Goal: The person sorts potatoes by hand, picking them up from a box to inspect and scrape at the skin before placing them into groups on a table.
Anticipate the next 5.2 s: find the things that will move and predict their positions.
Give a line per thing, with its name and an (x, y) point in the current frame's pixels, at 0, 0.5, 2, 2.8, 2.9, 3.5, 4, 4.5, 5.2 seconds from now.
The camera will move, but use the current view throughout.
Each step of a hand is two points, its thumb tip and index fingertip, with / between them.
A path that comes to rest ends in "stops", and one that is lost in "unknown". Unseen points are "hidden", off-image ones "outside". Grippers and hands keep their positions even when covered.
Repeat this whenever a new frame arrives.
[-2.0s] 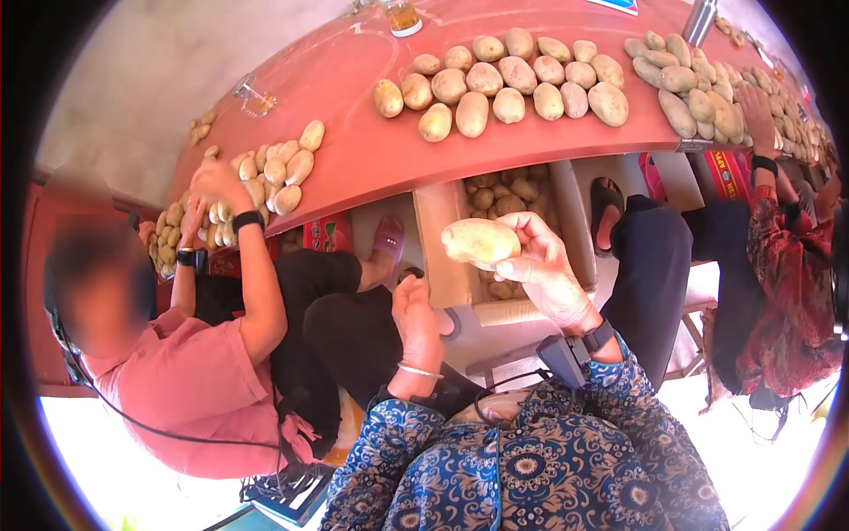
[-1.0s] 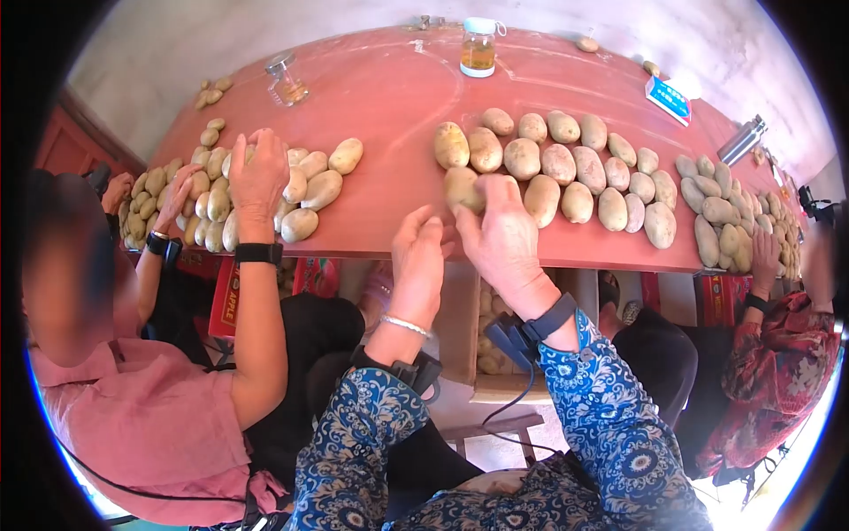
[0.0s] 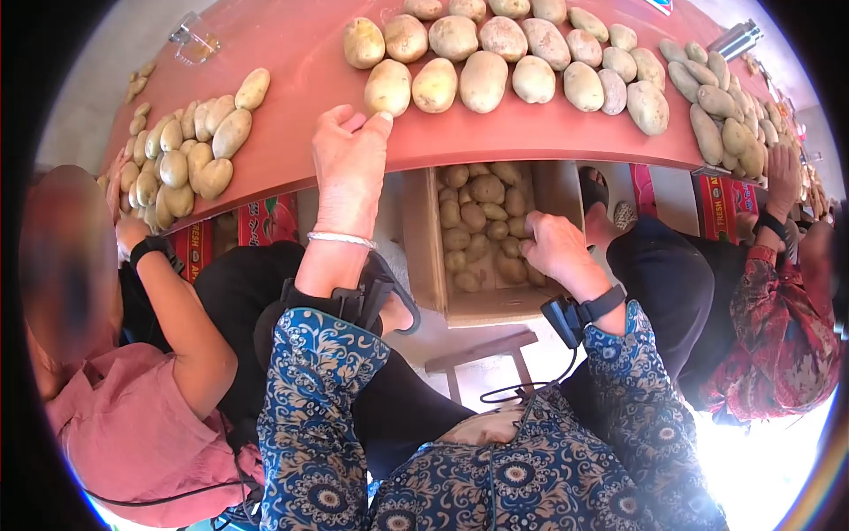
round pale potato: hidden hidden (458, 205) (370, 126) (338, 115) (344, 95) stops
left hand: (384, 114)/(352, 109) (325, 115)/(308, 108) (451, 236)/(467, 167) (375, 127)/(358, 103) (341, 104)/(323, 96) (338, 99)/(314, 87) (337, 102)/(314, 85) (340, 113)/(315, 89) (353, 115)/(319, 88)
right hand: (529, 243)/(534, 236) (473, 266)/(471, 262) (488, 160)/(468, 201) (498, 190)/(479, 189) (497, 191)/(480, 188) (503, 253)/(484, 230) (502, 275)/(485, 248) (500, 276)/(487, 251) (491, 278)/(484, 256)

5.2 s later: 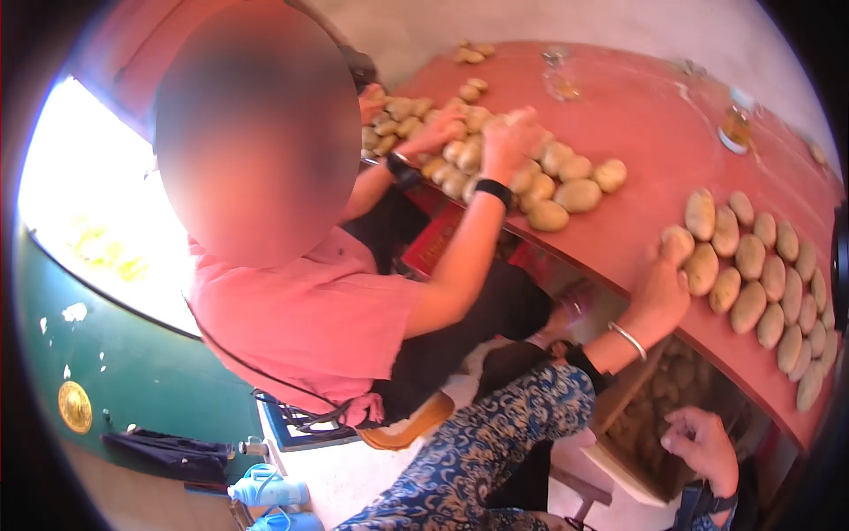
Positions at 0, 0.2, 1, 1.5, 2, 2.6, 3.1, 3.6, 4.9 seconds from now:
small blemished yellow potato: hidden hidden hidden hidden hidden (682, 407) (697, 401) (702, 393) (690, 395)
left hand: (676, 272)/(667, 231) (678, 256)/(676, 237) (674, 277)/(653, 234) (695, 285)/(678, 252) (694, 281)/(689, 251) (699, 363)/(686, 369) (678, 420)/(680, 401) (688, 408)/(710, 378) (668, 389)/(688, 371)
right hand: (665, 441)/(670, 424) (677, 430)/(681, 417) (659, 427)/(661, 418) (613, 416)/(612, 413) (643, 418)/(643, 413) (699, 407)/(691, 395) (707, 415)/(711, 389) (706, 418)/(726, 384) (712, 397)/(698, 390)

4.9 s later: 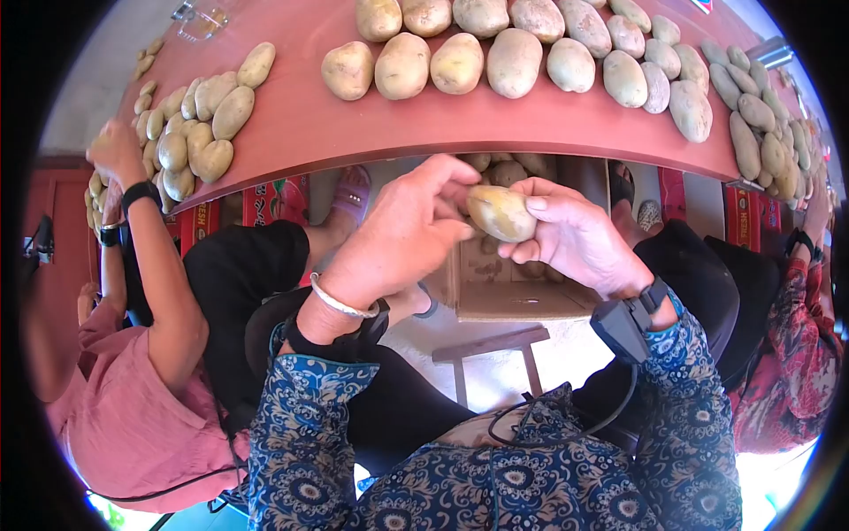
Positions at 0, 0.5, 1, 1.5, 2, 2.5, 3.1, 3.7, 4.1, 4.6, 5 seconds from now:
small blemished yellow potato: (500, 212) (457, 269) (462, 305) (466, 309) (451, 303) (490, 298) (460, 298) (449, 308) (455, 300) (455, 309) (455, 318)
left hand: (459, 226)/(473, 186) (415, 215)/(410, 193) (404, 214)/(399, 191) (395, 217)/(390, 190) (402, 213)/(396, 190) (396, 214)/(387, 190) (403, 214)/(395, 192) (406, 219)/(398, 197) (407, 209)/(400, 188) (407, 209)/(398, 189) (396, 208)/(388, 186)
right hand: (535, 195)/(509, 199) (460, 289)/(461, 253) (480, 323)/(460, 291) (494, 293)/(462, 294) (461, 323)/(450, 294) (488, 309)/(497, 284) (456, 295)/(470, 290) (451, 312)/(461, 299) (450, 302)/(465, 293) (462, 309)/(464, 299) (460, 299)/(459, 307)

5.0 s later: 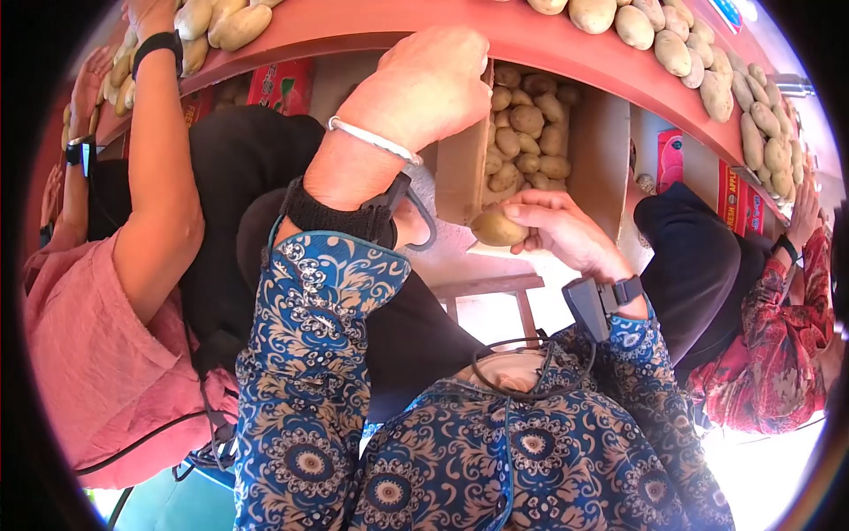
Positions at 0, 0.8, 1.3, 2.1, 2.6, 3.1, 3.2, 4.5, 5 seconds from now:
small blemished yellow potato: (499, 227) (540, 214) (491, 225) (488, 217) (493, 183) (528, 184) (530, 185) (630, 30) outside
left hand: (475, 88)/(466, 68) (480, 87)/(470, 71) (480, 87)/(469, 68) (483, 86)/(475, 69) (494, 102)/(489, 90) (498, 86)/(495, 74) (496, 86)/(495, 78) (651, 73)/(634, 8) outside
right hand: (511, 204)/(501, 217) (578, 193)/(538, 187) (490, 228)/(495, 211) (486, 213)/(500, 211) (488, 190)/(498, 200) (559, 177)/(529, 168) (566, 178)/(529, 167) (647, 70)/(659, 12) (651, 88)/(657, 31)

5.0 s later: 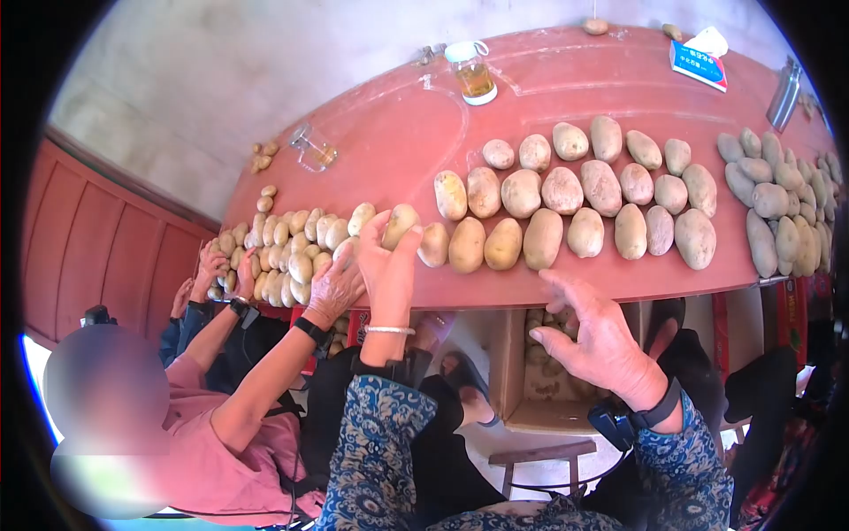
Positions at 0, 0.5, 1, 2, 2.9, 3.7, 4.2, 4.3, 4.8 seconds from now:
small blemished yellow potato: (401, 226) (470, 157) stops
plump dusty potato: hidden hidden hidden hidden (537, 350) (530, 309) (523, 326) (519, 317) (490, 186)
left hand: (413, 227)/(390, 216) (473, 161)/(462, 160) (561, 329)/(565, 306) (454, 284)/(466, 271) (507, 337)/(514, 298) (511, 299)/(530, 293) (523, 317)/(519, 305) (505, 300)/(506, 295) (415, 266)/(434, 265)
right hand: (543, 336)/(549, 278) (563, 349)/(559, 314) (596, 362)/(596, 342) (534, 358)/(537, 356) (557, 336)/(540, 332) (560, 314)/(554, 312) (526, 345)/(514, 293) (518, 337)/(511, 284) (475, 184)/(501, 162)

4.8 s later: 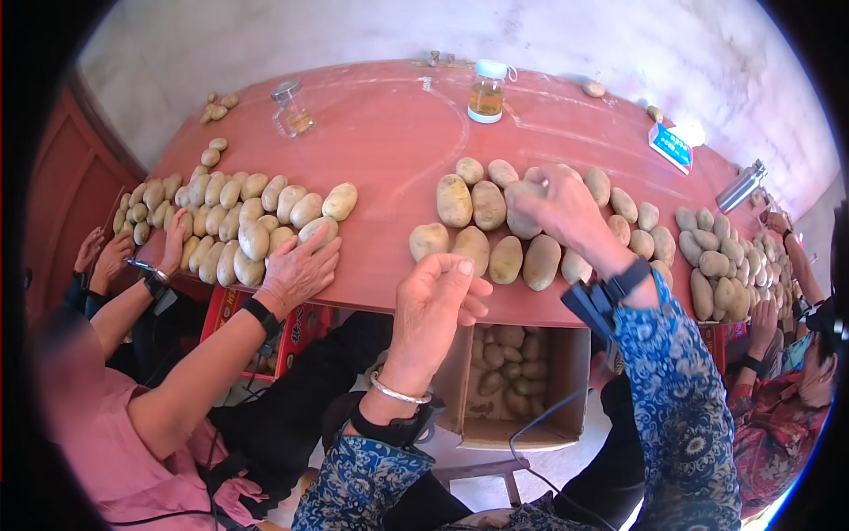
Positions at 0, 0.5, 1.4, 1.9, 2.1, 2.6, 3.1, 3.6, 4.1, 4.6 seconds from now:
plump dusty potato: (525, 202) (493, 167) hidden hidden hidden hidden hidden hidden (517, 180) (517, 180)
long speckled potato: hidden hidden hidden hidden hidden hidden hidden (514, 373) (557, 343) (551, 318)
left hand: (467, 262)/(473, 266) (451, 254)/(457, 257) (465, 255)/(472, 249) (474, 262)/(482, 253) (478, 264)/(483, 254) (481, 266)/(488, 256) (483, 266)/(487, 257) (504, 277)/(506, 274) (542, 346)/(558, 316) (546, 325)/(547, 293)
right hand: (521, 196)/(536, 183) (488, 160)/(507, 167) (522, 385)/(518, 377) (489, 381)/(490, 383) (489, 385)/(491, 383) (498, 382)/(498, 380) (486, 389)/(489, 386) (533, 382)/(512, 373) (586, 327)/(541, 348) (585, 318)/(562, 310)

